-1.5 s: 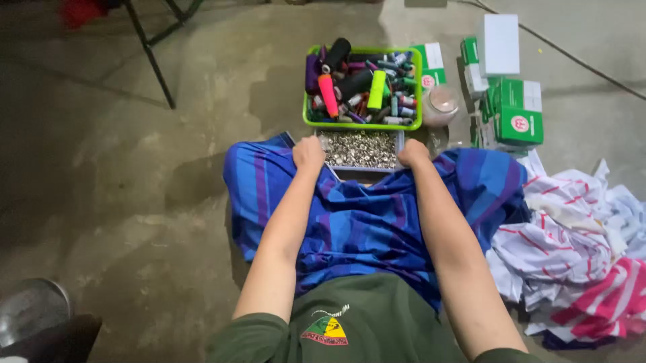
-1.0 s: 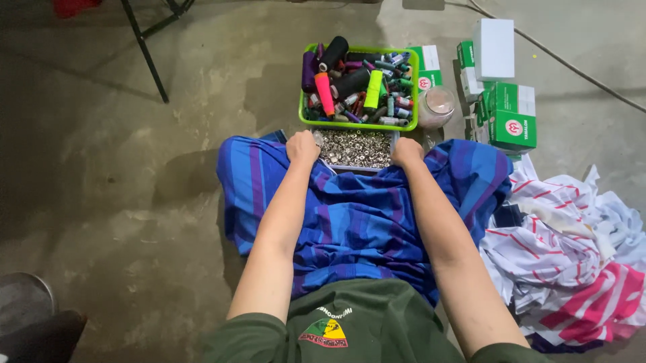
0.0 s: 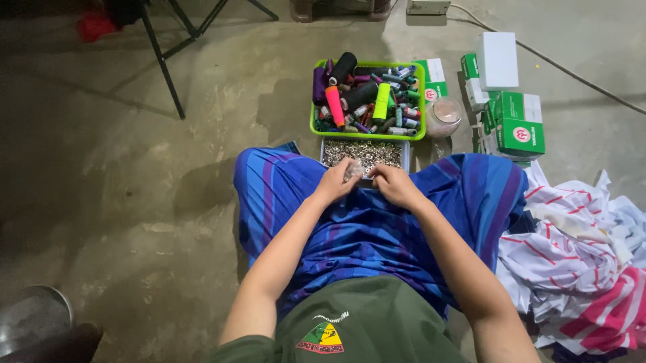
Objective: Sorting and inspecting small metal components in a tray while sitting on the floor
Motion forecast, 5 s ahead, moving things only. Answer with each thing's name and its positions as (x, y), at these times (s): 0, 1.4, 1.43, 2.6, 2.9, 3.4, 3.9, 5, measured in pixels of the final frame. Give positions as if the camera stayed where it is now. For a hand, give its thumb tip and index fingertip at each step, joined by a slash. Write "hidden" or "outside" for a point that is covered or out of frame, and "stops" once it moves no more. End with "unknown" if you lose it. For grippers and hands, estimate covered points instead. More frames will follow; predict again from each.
small clear plastic bag: (354, 169) (361, 180) (360, 180) hidden hidden hidden (359, 177) (347, 145)
left hand: (360, 176)/(355, 164) (371, 188)/(361, 179) (370, 189)/(360, 179) (372, 222)/(367, 224) (358, 166)/(352, 172) (375, 179)/(364, 181) (373, 182)/(363, 174) (355, 144)/(347, 144)
right hand: (379, 178)/(369, 177) (395, 185)/(392, 187) (397, 187)/(394, 187) (420, 185)/(417, 187) (399, 174)/(405, 181) (401, 183)/(406, 186) (385, 175)/(386, 167) (381, 179)/(382, 177)

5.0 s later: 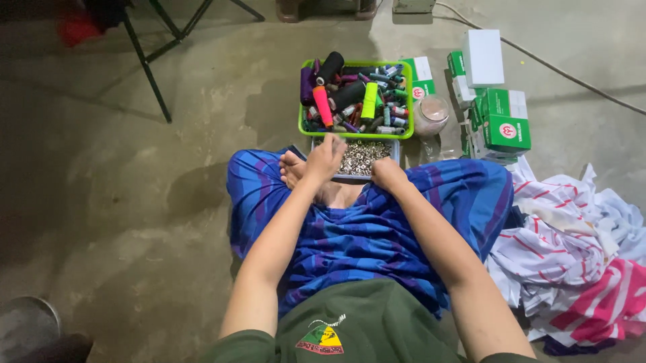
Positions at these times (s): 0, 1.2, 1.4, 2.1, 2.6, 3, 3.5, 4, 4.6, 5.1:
small clear plastic bag: (337, 144) (341, 152) (343, 154) (344, 155) (351, 165) (355, 179) (357, 185) (355, 180) (345, 167) (347, 164)
left hand: (346, 144)/(337, 143) (348, 152)/(341, 146) (348, 154)/(341, 149) (350, 155)/(344, 150) (358, 168)/(352, 160) (362, 185)/(357, 171) (364, 191)/(362, 179) (363, 185)/(358, 174) (353, 169)/(345, 156) (355, 168)/(348, 157)
right hand: (373, 177)/(374, 175) (377, 165)/(379, 170) (380, 171)/(382, 176) (367, 139)/(372, 137) (372, 158)/(367, 149) (368, 176)/(369, 166) (366, 182)/(366, 178) (366, 177)/(364, 175) (372, 159)/(369, 147) (361, 170)/(362, 168)

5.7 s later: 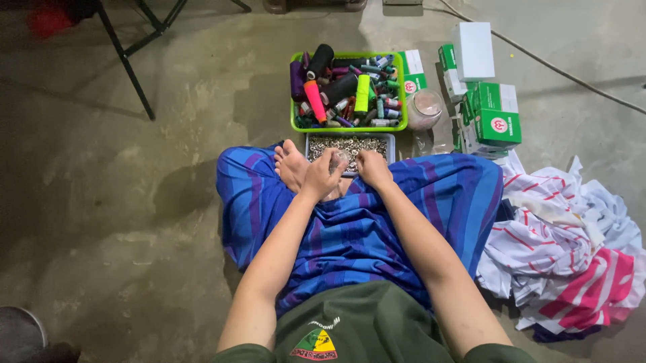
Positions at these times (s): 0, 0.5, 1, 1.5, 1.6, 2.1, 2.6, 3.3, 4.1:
small clear plastic bag: (339, 160) (346, 171) (343, 176) (336, 143) (337, 141) (342, 130) (334, 154) (339, 158) (342, 159)
left hand: (348, 164)/(340, 153) (353, 181)/(345, 168) (350, 180)/(349, 166) (350, 146)/(346, 136) (345, 134)/(340, 128) (352, 135)/(345, 132) (341, 158)/(337, 149) (343, 163)/(336, 152) (344, 167)/(339, 156)
right hand: (356, 160)/(357, 160) (358, 164)/(359, 162) (350, 170)/(348, 167) (367, 151)/(368, 147) (371, 147)/(371, 142) (364, 163)/(364, 155) (365, 164)/(363, 163) (368, 161)/(369, 153) (367, 177)/(362, 176)

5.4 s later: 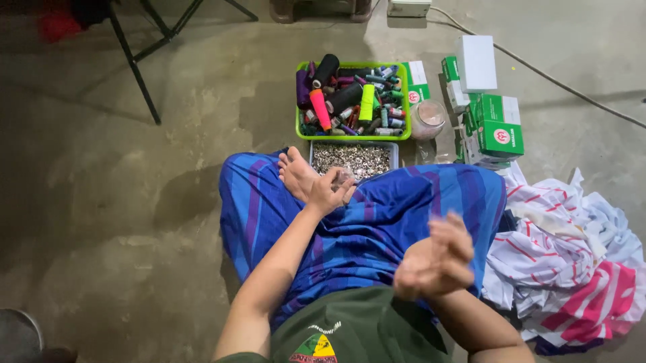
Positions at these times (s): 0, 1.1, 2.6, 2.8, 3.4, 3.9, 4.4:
small clear plastic bag: (344, 178) (342, 177) (344, 175) (343, 176) (344, 177) (343, 174) (343, 162)
left hand: (352, 180)/(345, 174) (352, 180)/(345, 175) (352, 180)/(344, 176) (352, 180)/(344, 176) (353, 178)/(344, 177) (352, 176)/(345, 172) (352, 164)/(345, 158)
right hand: (410, 277)/(441, 263) (379, 235)/(368, 199) (388, 216)/(379, 219) (374, 230)/(361, 230) (399, 280)/(402, 246) (374, 175)/(375, 170) (363, 178)/(363, 172)

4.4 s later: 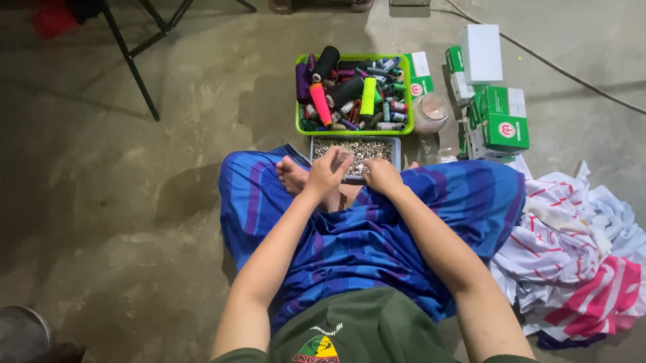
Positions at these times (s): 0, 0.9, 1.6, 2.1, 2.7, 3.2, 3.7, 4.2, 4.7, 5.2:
small clear plastic bag: (343, 158) (343, 151) (343, 160) (333, 148) (345, 163) stops
left hand: (352, 161)/(346, 154) (354, 155)/(346, 149) (352, 163)/(346, 157) (343, 150)/(337, 144) (350, 168)/(345, 154) stops
right hand: (364, 174)/(364, 167) (337, 196)/(350, 194) (345, 192)/(353, 196) (349, 180)/(353, 179) (357, 174)/(356, 166) (354, 171)/(357, 169) (357, 167)/(359, 165) (363, 164)/(360, 163) (364, 160)/(361, 156) (364, 158)/(363, 149)

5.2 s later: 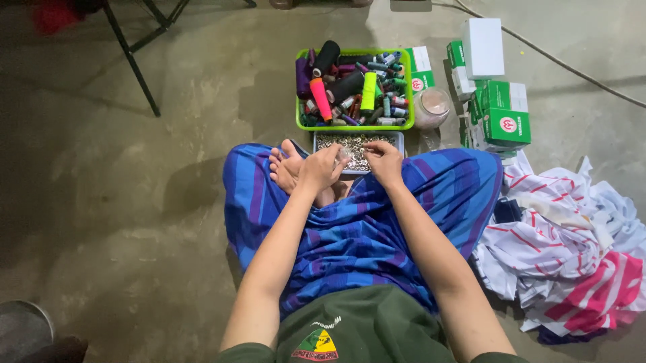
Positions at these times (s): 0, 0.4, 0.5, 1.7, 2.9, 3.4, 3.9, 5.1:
right hand: (365, 153)/(363, 144) (363, 148)/(361, 142) (357, 149)/(356, 142) (364, 158)/(365, 159) (359, 155)/(354, 150) (372, 173)/(362, 157) (352, 164)/(350, 162) (356, 171)/(352, 170)

